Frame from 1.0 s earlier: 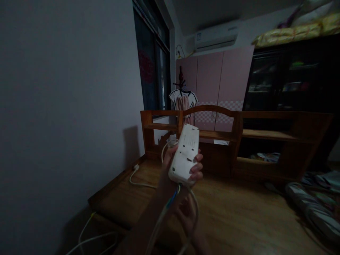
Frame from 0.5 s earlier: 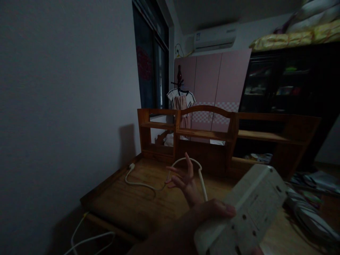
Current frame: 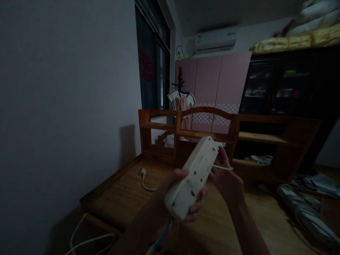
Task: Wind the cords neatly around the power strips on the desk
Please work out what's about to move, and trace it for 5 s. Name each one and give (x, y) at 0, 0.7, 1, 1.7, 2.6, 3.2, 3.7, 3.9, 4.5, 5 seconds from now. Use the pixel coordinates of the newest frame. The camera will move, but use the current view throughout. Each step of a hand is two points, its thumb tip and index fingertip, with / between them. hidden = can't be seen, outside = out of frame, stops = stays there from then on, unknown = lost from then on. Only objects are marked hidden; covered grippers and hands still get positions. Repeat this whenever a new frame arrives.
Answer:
white power strip with cord: (192, 177) (191, 166) (188, 169) (185, 172) (187, 174) (196, 189) (197, 193) (184, 170) (182, 167) (192, 180)
left hand: (184, 168)/(204, 184) (191, 166)/(200, 167) (188, 168)/(194, 171) (184, 171)/(191, 171) (186, 173)/(194, 174) (192, 186)/(202, 193) (191, 192)/(205, 192) (184, 171)/(192, 167) (178, 162)/(190, 162) (187, 173)/(197, 187)
right hand: (224, 163)/(216, 149) (243, 158)/(235, 155) (233, 172)/(228, 167) unknown

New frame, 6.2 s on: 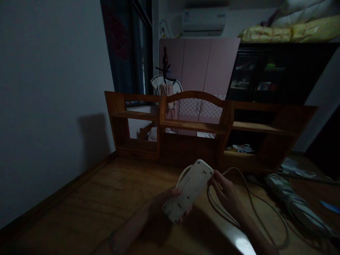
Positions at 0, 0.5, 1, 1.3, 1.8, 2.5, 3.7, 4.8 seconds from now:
white power strip with cord: (188, 191) (186, 178) (170, 160) (179, 168) (187, 178) (191, 182) (195, 197) (206, 202)
left hand: (180, 189)/(194, 201) (183, 180)/(190, 183) (175, 168)/(163, 153) (176, 180)/(176, 162) (180, 189)/(180, 167) (187, 194)/(184, 171) (187, 216)/(194, 189) (184, 209)/(195, 186)
right hand: (210, 179)/(205, 174) (205, 181)/(201, 171) (204, 188)/(201, 190) (196, 198)/(196, 199) (197, 201)/(196, 201) (197, 201)/(196, 201) (206, 204)/(198, 191) (213, 189)/(210, 188)

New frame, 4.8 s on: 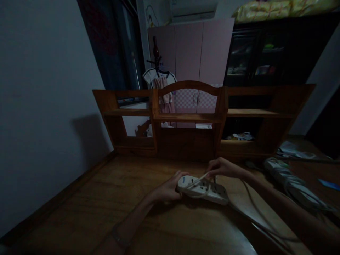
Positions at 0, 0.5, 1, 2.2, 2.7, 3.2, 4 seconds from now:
white power strip with cord: (202, 190) (205, 192) (196, 159) (203, 177) (207, 187) (203, 168) (184, 158)
left hand: (182, 198)/(191, 176) (187, 196)/(198, 180) (188, 182)/(179, 159) (190, 189)/(192, 174) (194, 202)/(193, 181) (181, 176)/(194, 174) (173, 166)/(179, 166)
right hand: (209, 177)/(206, 176) (198, 173)/(199, 175) (198, 163)/(197, 172) (190, 186)/(189, 181) (191, 181)/(190, 177) (202, 164)/(205, 172) (205, 176)/(201, 179)

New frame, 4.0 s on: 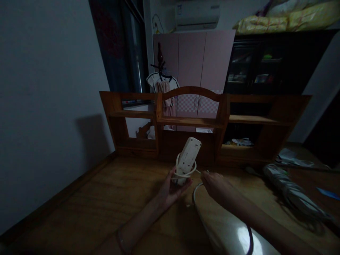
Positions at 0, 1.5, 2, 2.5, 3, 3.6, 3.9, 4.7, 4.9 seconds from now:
white power strip with cord: (186, 161) (197, 178) (216, 207) (197, 178) (183, 167) (176, 162) (179, 165) (230, 235) (202, 180)
left hand: (176, 168)/(182, 169) (195, 221)/(198, 184) (197, 242)/(210, 200) (192, 196)/(194, 183) (177, 171)/(189, 177) (167, 162)/(185, 163) (168, 164)/(187, 169) (203, 230)/(207, 232) (185, 188)/(195, 193)

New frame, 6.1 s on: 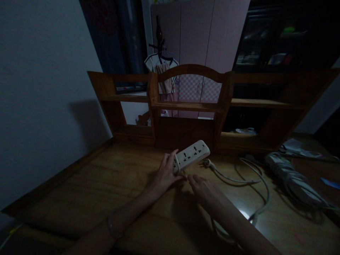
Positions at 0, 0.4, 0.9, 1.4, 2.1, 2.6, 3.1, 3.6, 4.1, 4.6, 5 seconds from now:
white power strip with cord: (189, 156) (194, 159) (199, 172) (195, 167) (194, 179) (215, 213) (205, 176) (175, 153) (180, 157) (198, 172) (200, 178)
left hand: (184, 176)/(179, 151) (182, 175)/(182, 155) (183, 184)/(188, 164) (184, 180)/(185, 162) (185, 196)/(186, 178) (185, 224)/(200, 195) (187, 201)/(196, 168) (175, 158)/(181, 160) (180, 163)/(176, 161) (191, 195)/(193, 172) (188, 195)/(193, 172)
right hand: (199, 188)/(189, 183) (196, 185)/(190, 186) (189, 190)/(188, 194) (191, 188)/(192, 183) (209, 178)/(203, 174) (205, 185)/(216, 186) (200, 177)/(202, 187) (197, 179)/(199, 180) (199, 180)/(197, 180) (198, 186)/(194, 185) (197, 189)/(194, 188)

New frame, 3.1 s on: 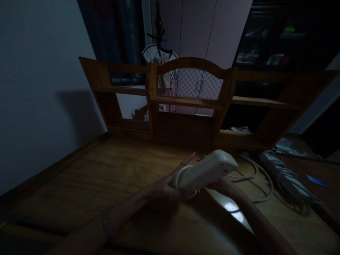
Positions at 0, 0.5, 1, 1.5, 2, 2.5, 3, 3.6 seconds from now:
white power strip with cord: (205, 172) (174, 149) (179, 153) (197, 168) (199, 174) (196, 178) (211, 173) (180, 152)
left hand: (188, 197)/(196, 165) (174, 154)/(180, 156) (179, 159)/(175, 157) (190, 191)/(192, 168) (186, 191)/(191, 168) (181, 192)/(191, 168) (185, 207)/(201, 170) (177, 157)/(183, 160)
right hand: (199, 174)/(201, 183) (195, 175)/(197, 176) (197, 176)/(196, 176) (197, 182)/(193, 181) (196, 185)/(192, 184) (218, 173)/(217, 168) unknown

